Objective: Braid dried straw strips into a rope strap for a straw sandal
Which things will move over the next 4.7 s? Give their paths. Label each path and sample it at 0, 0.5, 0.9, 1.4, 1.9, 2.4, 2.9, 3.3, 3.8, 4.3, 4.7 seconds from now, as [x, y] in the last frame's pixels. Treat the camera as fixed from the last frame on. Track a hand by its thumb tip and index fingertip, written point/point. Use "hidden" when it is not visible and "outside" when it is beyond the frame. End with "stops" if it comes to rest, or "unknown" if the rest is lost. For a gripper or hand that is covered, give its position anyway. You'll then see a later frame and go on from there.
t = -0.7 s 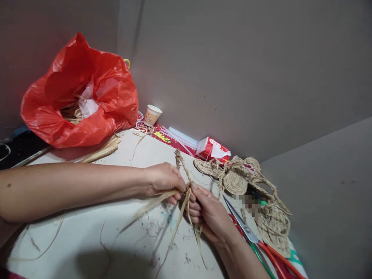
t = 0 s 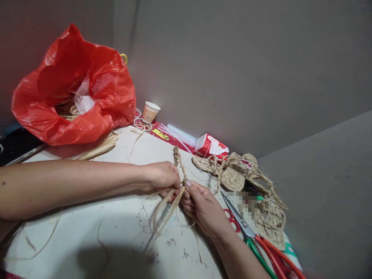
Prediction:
braided straw rope: [184, 174] [185, 173] [181, 169] [190, 178] [184, 176] [182, 174] [186, 173] [184, 175] stops
left hand: [181, 190]/[182, 186] [185, 182]/[184, 184] [180, 195]/[185, 191] [182, 182]/[185, 180] [181, 189]/[178, 194] [180, 185]/[177, 196] [192, 189]/[184, 191] [177, 189]/[176, 187] [184, 186]/[183, 195] [191, 190]/[185, 196] [187, 187]/[178, 191]
right hand: [185, 181]/[189, 198] [185, 181]/[191, 200] [181, 182]/[189, 202] [185, 182]/[192, 199] [182, 186]/[186, 199] [179, 188]/[177, 199] [187, 184]/[187, 198] [185, 185]/[186, 200] [184, 185]/[186, 200] [184, 188]/[183, 201] [188, 188]/[195, 202]

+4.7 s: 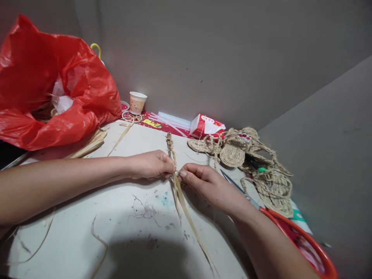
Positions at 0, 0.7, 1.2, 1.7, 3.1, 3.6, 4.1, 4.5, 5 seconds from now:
left hand: [178, 171]/[168, 177] [183, 176]/[173, 181] [188, 167]/[179, 180] [183, 175]/[173, 179] [175, 171]/[176, 177] [177, 173]/[169, 178] [174, 176]/[169, 180] [177, 177]/[170, 180] [181, 176]/[174, 182]
right hand: [178, 172]/[188, 185] [162, 202]/[165, 214] [180, 160]/[176, 175] [178, 169]/[192, 184] [175, 168]/[179, 179] [174, 176]/[176, 187] [178, 179]/[180, 192] [171, 189]/[175, 204] [167, 198]/[164, 203]

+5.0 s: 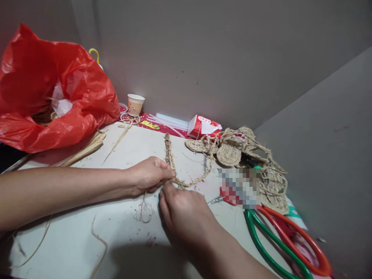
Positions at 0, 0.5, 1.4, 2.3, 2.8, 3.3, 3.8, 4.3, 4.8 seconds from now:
braided straw rope: [173, 166] [173, 165] [173, 163] [174, 166] [170, 160] [172, 162] [168, 163] [165, 162] [162, 162]
dried straw strip: [117, 143] [117, 143] [117, 143] [117, 143] [117, 143] [117, 143] [117, 143] [117, 143] [128, 141]
left hand: [178, 175]/[171, 181] [181, 173]/[173, 182] [172, 174]/[166, 183] [176, 162]/[174, 166] [171, 169]/[162, 177] [178, 177]/[169, 183] [172, 180]/[168, 186] unknown
right hand: [165, 198]/[163, 202] [189, 157]/[188, 171] [173, 172]/[184, 186] [172, 168]/[177, 182] [170, 177]/[172, 188] [172, 180]/[171, 190] [184, 171]/[186, 180] [118, 133]/[127, 138] [126, 123]/[132, 126]

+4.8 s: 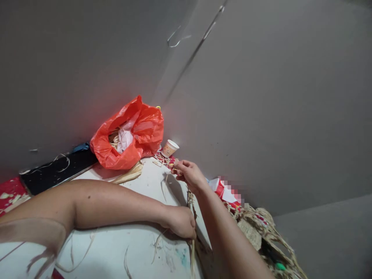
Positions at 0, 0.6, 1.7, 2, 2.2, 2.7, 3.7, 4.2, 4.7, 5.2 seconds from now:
braided straw rope: [192, 213] [199, 217] [204, 220] [205, 219] [206, 219] [205, 218] [206, 218] [204, 217] [202, 221] [204, 222]
dried straw strip: [166, 178] outside outside outside outside outside outside outside hidden hidden
left hand: [192, 239]/[191, 242] [202, 236]/[197, 241] [215, 238]/[200, 236] [212, 238]/[198, 239] [211, 237]/[199, 238] [209, 238]/[197, 236] [203, 234]/[197, 236] [201, 234]/[195, 239] [206, 240]/[198, 249] [204, 238]/[197, 238]
right hand: [171, 164]/[173, 167] [234, 243]/[233, 249] [206, 240]/[200, 241] [208, 240]/[207, 249] [208, 237]/[211, 248] [206, 237]/[211, 247] [211, 236]/[210, 249] [207, 240]/[204, 254] [202, 248]/[194, 256] [195, 257]/[193, 261]

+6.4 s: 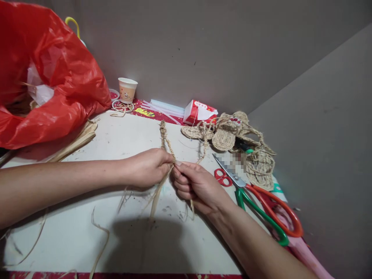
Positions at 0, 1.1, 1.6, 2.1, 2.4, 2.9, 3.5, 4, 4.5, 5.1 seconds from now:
braided straw rope: [171, 152] [172, 153] [169, 152] [168, 153] [170, 154] [173, 152] [173, 152] [184, 144] [184, 143] [182, 146]
dried straw strip: hidden hidden [170, 217] [170, 217] [170, 217] [170, 217] [170, 217] [170, 217] [122, 237] [153, 180]
left hand: [169, 167]/[168, 178] [171, 160]/[172, 164] [171, 165]/[170, 176] [171, 168]/[166, 174] [174, 168]/[167, 175] [180, 166]/[171, 172] [178, 172]/[174, 179] [170, 177]/[155, 180] [166, 203]/[165, 209] [172, 153]/[169, 155]
right hand: [173, 164]/[180, 178] [173, 163]/[175, 174] [172, 166]/[174, 178] [173, 171]/[174, 183] [174, 173]/[175, 188] [185, 169]/[189, 183] [176, 163]/[188, 179] [193, 153]/[204, 168] [193, 153]/[200, 168] [191, 154]/[199, 170]

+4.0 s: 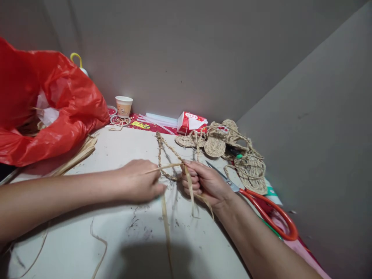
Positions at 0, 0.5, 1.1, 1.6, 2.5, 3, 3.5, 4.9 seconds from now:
braided straw rope: [175, 153] [175, 153] [174, 155] [172, 157] [171, 157] [170, 157] [169, 158] [168, 161]
dried straw strip: [166, 225] [120, 245] [148, 189] [142, 194] [139, 187] [135, 187] [131, 191] [138, 192]
left hand: [164, 185]/[151, 189] [160, 210]/[160, 216] [163, 162]/[161, 165] [164, 179]/[167, 178] [172, 168]/[171, 167] [169, 172]/[167, 168] [170, 173]/[170, 170] [170, 170]/[165, 180]
right hand: [183, 162]/[195, 175] [183, 161]/[192, 175] [181, 163]/[190, 177] [179, 165]/[188, 179] [174, 166]/[182, 180] [174, 167]/[181, 181] [172, 167]/[179, 182] [170, 172]/[175, 186]

